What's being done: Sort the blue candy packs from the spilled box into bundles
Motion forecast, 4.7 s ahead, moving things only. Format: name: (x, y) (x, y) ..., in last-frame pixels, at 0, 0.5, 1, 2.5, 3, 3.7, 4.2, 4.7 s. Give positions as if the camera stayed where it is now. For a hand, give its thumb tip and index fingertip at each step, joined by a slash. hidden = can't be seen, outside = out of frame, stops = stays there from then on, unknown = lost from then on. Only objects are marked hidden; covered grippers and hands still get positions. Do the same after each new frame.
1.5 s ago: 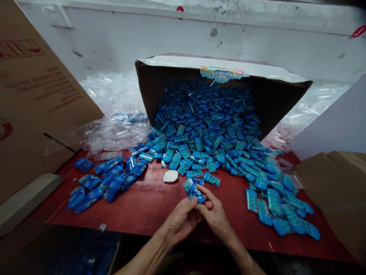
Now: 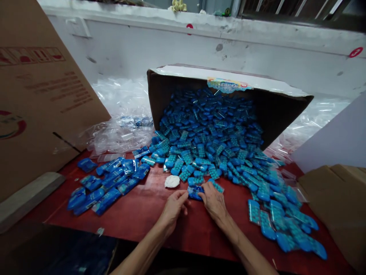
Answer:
blue printed wrapper sleeve: (195, 192) (195, 194) (197, 189) (146, 191) (188, 189) (197, 182) (201, 184) (199, 187)
left hand: (189, 192)/(189, 195) (191, 194)/(190, 196) (196, 191)/(195, 196) (148, 195)/(145, 197) (185, 192)/(185, 196) (198, 181)/(197, 185) (195, 178)/(195, 186) (192, 183)/(194, 190)
right hand: (201, 191)/(201, 192) (204, 191)/(202, 196) (202, 191)/(199, 184) (168, 186)/(167, 183) (193, 193)/(189, 192) (202, 183)/(202, 189) (209, 178)/(204, 178) (208, 184)/(207, 174)

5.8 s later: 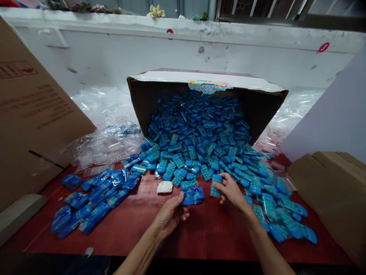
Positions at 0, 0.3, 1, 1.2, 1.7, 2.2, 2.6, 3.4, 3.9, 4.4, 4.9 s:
blue printed wrapper sleeve: (191, 197) (189, 197) (185, 198) (185, 196) (184, 196) (185, 199) (187, 200) (188, 204) (185, 203) hidden hidden
blue candy pack with teal dots: (216, 186) (206, 191) (200, 198) (201, 197) (200, 198) (200, 204) (193, 203) (190, 206) (187, 205) hidden hidden
blue printed wrapper sleeve: hidden hidden hidden hidden hidden hidden hidden (196, 192) (196, 192) (190, 197) (186, 193)
left hand: (184, 194)/(186, 201) (184, 193)/(186, 201) (181, 193)/(182, 199) (180, 192)/(180, 198) (178, 192)/(180, 198) (180, 194)/(181, 199) (183, 195)/(186, 196) (187, 201)/(192, 206) (182, 198)/(190, 201) (146, 191)/(151, 189) (189, 197)/(189, 202)
right hand: (213, 185)/(214, 178) (207, 185)/(206, 178) (207, 194)/(208, 186) (207, 195)/(210, 190) (205, 198)/(210, 195) (203, 201)/(206, 201) (195, 204)/(200, 200) (196, 208)/(188, 194) (199, 206)/(190, 196) (197, 192)/(195, 193) (194, 198)/(191, 192)

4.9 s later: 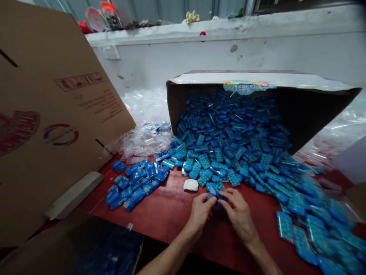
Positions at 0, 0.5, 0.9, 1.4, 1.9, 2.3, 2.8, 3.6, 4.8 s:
left hand: (216, 197)/(215, 202) (220, 195)/(219, 198) (220, 191)/(220, 193) (210, 191)/(211, 197) (210, 192)/(210, 198) (209, 193)/(209, 199) (207, 194)/(207, 199) (212, 196)/(212, 202) (207, 195)/(207, 201)
right hand: (221, 200)/(219, 192) (222, 194)/(221, 199) (222, 187)/(223, 198) (233, 183)/(232, 169) (237, 188)/(234, 182) (236, 186)/(233, 182) (238, 189)/(238, 185) (243, 190)/(241, 183) (240, 207)/(243, 195)

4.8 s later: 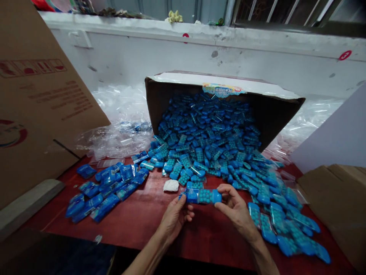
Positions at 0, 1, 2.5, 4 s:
blue candy pack with teal dots: (209, 197) (208, 199) (196, 206) (224, 195)
left hand: (186, 195)/(186, 201) (186, 196)/(187, 202) (191, 197)/(196, 196) (195, 201)/(199, 205)
right hand: (216, 204)/(219, 192) (216, 210)/(219, 201) (201, 217)/(200, 212) (204, 201)/(202, 197)

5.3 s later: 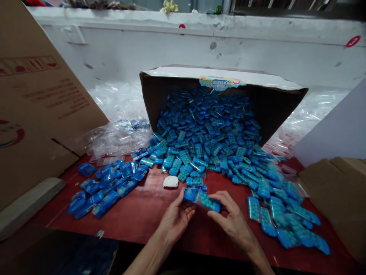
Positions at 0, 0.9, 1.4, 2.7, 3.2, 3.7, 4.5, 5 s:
blue printed wrapper sleeve: (191, 195) (193, 195) (193, 195) (195, 201) (195, 199) (191, 201) stops
blue candy pack with teal dots: (209, 202) (204, 207) (198, 206) (198, 206) (197, 203) (194, 205) stops
left hand: (184, 190)/(190, 193) (186, 193)/(192, 191) (191, 197)/(197, 194) (196, 204)/(205, 200) (197, 201)/(206, 200) (195, 202)/(204, 202) (196, 204)/(204, 204) (194, 204)/(202, 201)
right hand: (211, 213)/(208, 200) (205, 214)/(202, 202) (203, 214)/(204, 187) (202, 217)/(202, 187) (201, 213)/(202, 186) (200, 216)/(199, 191) stops

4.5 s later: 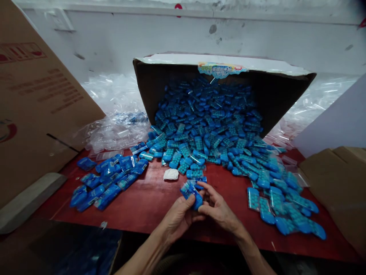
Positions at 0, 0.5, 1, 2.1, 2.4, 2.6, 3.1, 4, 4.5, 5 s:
blue printed wrapper sleeve: hidden (197, 181) (197, 181) (197, 181) (197, 181) (197, 181) (191, 183) (187, 187) stops
left hand: (196, 196)/(204, 196) (194, 196)/(202, 193) (198, 199)/(205, 194) (147, 182)/(155, 179) (160, 178)/(161, 170) (161, 182)/(165, 172) (170, 179)/(169, 170) (193, 189)/(194, 187) (192, 189)/(192, 192) (184, 185)/(185, 190)
right hand: (199, 210)/(197, 184) (198, 208)/(198, 181) (201, 208)/(200, 184) (200, 179)/(197, 174) (175, 180)/(171, 172) (170, 176)/(166, 175) (191, 181)/(189, 183) (200, 188)/(194, 186) (194, 186)/(194, 192) (192, 177)/(191, 181)

